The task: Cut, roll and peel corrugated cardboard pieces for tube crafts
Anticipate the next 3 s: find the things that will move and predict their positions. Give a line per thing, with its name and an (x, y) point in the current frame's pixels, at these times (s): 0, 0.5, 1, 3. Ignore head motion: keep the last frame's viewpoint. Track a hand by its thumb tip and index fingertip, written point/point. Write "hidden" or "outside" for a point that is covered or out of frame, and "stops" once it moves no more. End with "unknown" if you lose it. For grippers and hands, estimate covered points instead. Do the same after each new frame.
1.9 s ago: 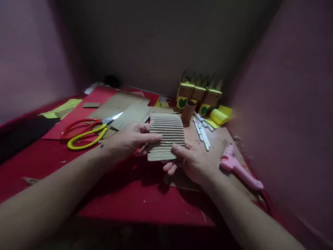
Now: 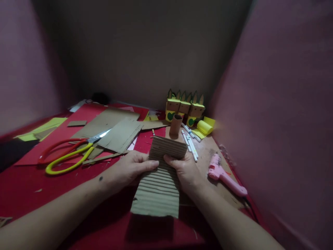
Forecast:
corrugated cardboard piece: (160, 177) (166, 167) (161, 164) (159, 166)
left hand: (161, 165)/(160, 173) (151, 164)/(161, 148) (158, 160)/(161, 154) unknown
right hand: (163, 156)/(164, 150) (178, 140)/(178, 140) (166, 165)/(159, 148) (167, 157)/(161, 155)

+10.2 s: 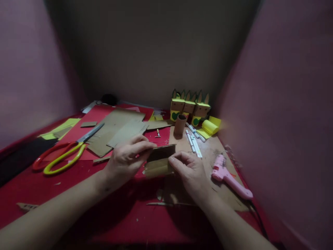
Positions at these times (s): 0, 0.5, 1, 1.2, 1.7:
corrugated cardboard piece: (159, 160) (162, 161) (164, 156) (163, 153) (162, 152)
left hand: (151, 150)/(157, 150) (143, 160)/(160, 151) (148, 157)/(156, 147) (152, 153)/(149, 156) (153, 152)/(158, 153)
right hand: (170, 158)/(167, 162) (172, 159)/(169, 159) (171, 152)/(168, 153) (173, 151)/(169, 150) (168, 154)/(164, 151)

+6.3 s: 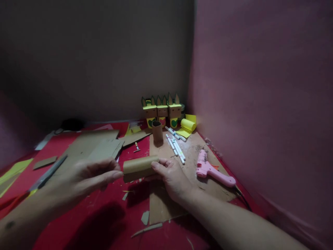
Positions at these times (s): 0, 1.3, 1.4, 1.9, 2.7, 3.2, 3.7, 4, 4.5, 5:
corrugated cardboard piece: (140, 168) (141, 170) (141, 170) (143, 170) (146, 167) (143, 168) (140, 168) (145, 171) (152, 169) (151, 166)
left hand: (119, 175)/(115, 178) (130, 170)/(123, 186) (129, 170)/(121, 188) (131, 173)/(130, 182) (132, 172)/(133, 174) (128, 166)/(128, 176) (125, 166)/(124, 175) (127, 169)/(127, 178) (131, 180)/(133, 163) (132, 176)/(134, 170)
right hand: (150, 162)/(144, 165) (150, 171)/(147, 165) (148, 170)/(149, 166) (149, 169)/(150, 179) (149, 165)/(152, 169) (147, 170)/(146, 174) (155, 166)/(156, 163) (149, 168)/(147, 159) (158, 152)/(158, 152) (157, 153)/(158, 155)

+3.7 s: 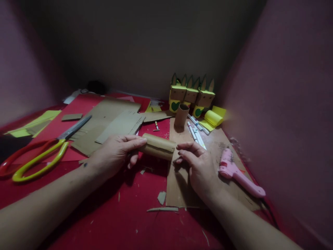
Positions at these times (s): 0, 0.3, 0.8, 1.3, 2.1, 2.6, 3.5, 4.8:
corrugated cardboard piece: (158, 147) (163, 152) (171, 152) (171, 148) (169, 147) (170, 146) (150, 122) (147, 160)
left hand: (148, 141)/(145, 149) (150, 144)/(148, 153) (155, 157)/(157, 140) (156, 153)/(156, 148) (155, 149)/(154, 148) (152, 149)/(154, 145) (138, 131)/(136, 135) unknown
right hand: (179, 150)/(179, 147) (173, 150)/(171, 141) (186, 137)/(184, 136) (185, 137)/(182, 140) (184, 138)/(178, 139) (179, 141)/(178, 140) (180, 149)/(182, 136) (158, 153)/(156, 154)

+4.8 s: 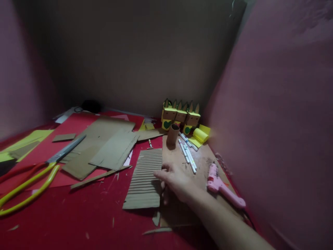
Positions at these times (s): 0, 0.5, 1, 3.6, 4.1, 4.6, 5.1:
red and yellow scissors: (43, 168) (43, 168) (43, 168) hidden hidden hidden (80, 164)
brown cardboard tube: (173, 135) (172, 131) (165, 155) (167, 205) (176, 143) (175, 133) (172, 138)
right hand: (154, 172)/(152, 174) (172, 132)/(173, 133) (174, 145)/(174, 154) (172, 233)/(157, 201) (171, 141)/(176, 135) (167, 130)/(178, 129) (179, 136)/(186, 129)

